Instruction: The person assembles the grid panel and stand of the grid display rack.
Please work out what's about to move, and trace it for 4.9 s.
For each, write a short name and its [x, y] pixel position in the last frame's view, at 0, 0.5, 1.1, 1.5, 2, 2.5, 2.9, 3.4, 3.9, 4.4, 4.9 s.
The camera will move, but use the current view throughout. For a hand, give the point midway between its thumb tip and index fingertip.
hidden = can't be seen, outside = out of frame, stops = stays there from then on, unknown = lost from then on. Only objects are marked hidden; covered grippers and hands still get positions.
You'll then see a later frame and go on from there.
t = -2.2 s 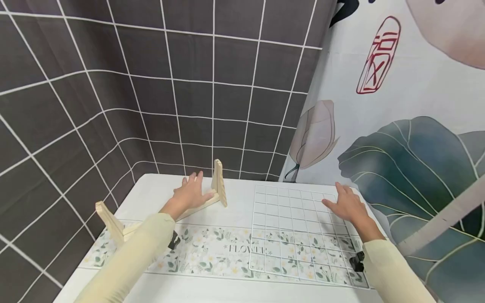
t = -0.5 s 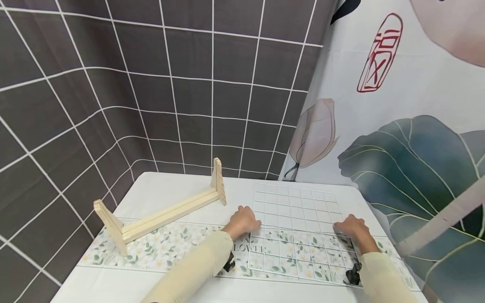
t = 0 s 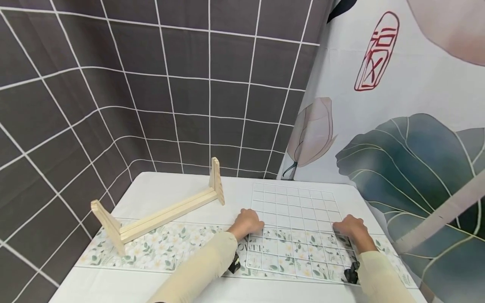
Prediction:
white wire grid panel: [299, 228] [300, 227] [296, 226] [296, 224] [295, 218] [295, 213] [295, 207] [296, 198] [296, 191] [295, 180] [296, 173]
left hand: [260, 226] [264, 227] [259, 224] [259, 223] [258, 217] [256, 213] [253, 206] [252, 198] [250, 192] [247, 182] [245, 174]
right hand: [346, 226] [345, 226] [344, 223] [346, 220] [346, 213] [346, 209] [346, 202] [347, 193] [346, 187] [346, 181] [348, 175]

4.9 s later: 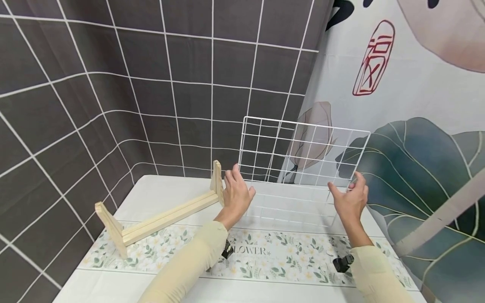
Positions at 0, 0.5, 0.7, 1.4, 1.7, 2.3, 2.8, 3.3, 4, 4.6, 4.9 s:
left hand: [247, 177] [246, 171] [246, 170] [244, 168] [243, 167] [243, 167] [244, 167] [245, 169] [247, 171] [224, 172] [204, 174]
right hand: [348, 177] [350, 172] [350, 171] [349, 171] [345, 169] [317, 165] [306, 164] [310, 163] [311, 164] stops

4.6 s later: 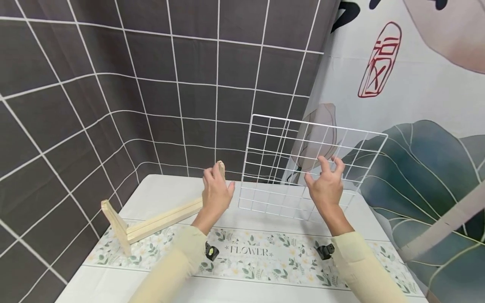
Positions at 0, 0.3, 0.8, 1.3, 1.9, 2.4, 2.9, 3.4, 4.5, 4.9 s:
wooden rack stand: [175, 217] [175, 217] [175, 217] [175, 217] [176, 216] [175, 216] [184, 213] [195, 209] [220, 202] [231, 202]
left hand: [228, 172] [208, 174] [167, 180] [128, 191] [106, 207] [105, 207] [119, 198] [135, 187] [169, 174] [183, 170]

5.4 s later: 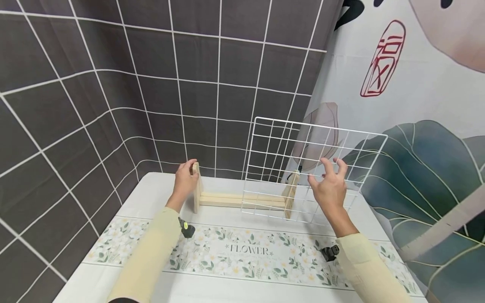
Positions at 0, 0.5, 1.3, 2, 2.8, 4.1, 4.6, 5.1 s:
white wire grid panel: [306, 174] [307, 175] [306, 171] [307, 153] [295, 121] [279, 122] [280, 125] [279, 131]
wooden rack stand: [242, 201] [254, 202] [260, 205] stops
left hand: [198, 167] [211, 167] [216, 170] stops
right hand: [320, 167] [320, 167] [320, 164] [319, 141] [307, 113] [289, 112] [289, 115] [288, 121]

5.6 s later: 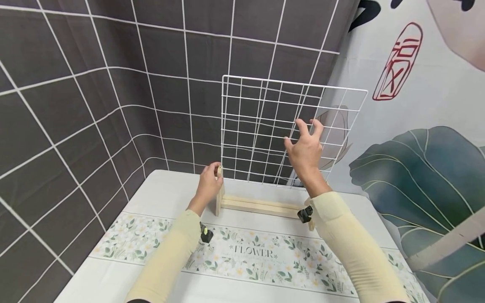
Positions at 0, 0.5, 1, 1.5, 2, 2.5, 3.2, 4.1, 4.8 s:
left hand: [223, 171] [224, 171] [226, 155] [231, 130] [234, 112] [233, 110] [233, 110] [233, 110] [232, 116]
right hand: [296, 128] [296, 130] [295, 131] [295, 131] [295, 131] [294, 132] [314, 125] [349, 119] [347, 124]

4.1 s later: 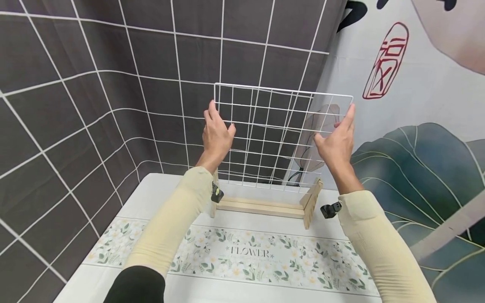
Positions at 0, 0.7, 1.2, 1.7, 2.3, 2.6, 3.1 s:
white wire grid panel: [277, 142] [276, 148] [274, 155] [275, 157] [274, 161] [274, 163] hidden
left hand: [225, 111] [225, 117] [225, 124] [225, 126] [225, 130] [225, 132] unknown
right hand: [339, 118] [338, 123] [335, 130] [335, 133] [334, 137] [333, 139] unknown

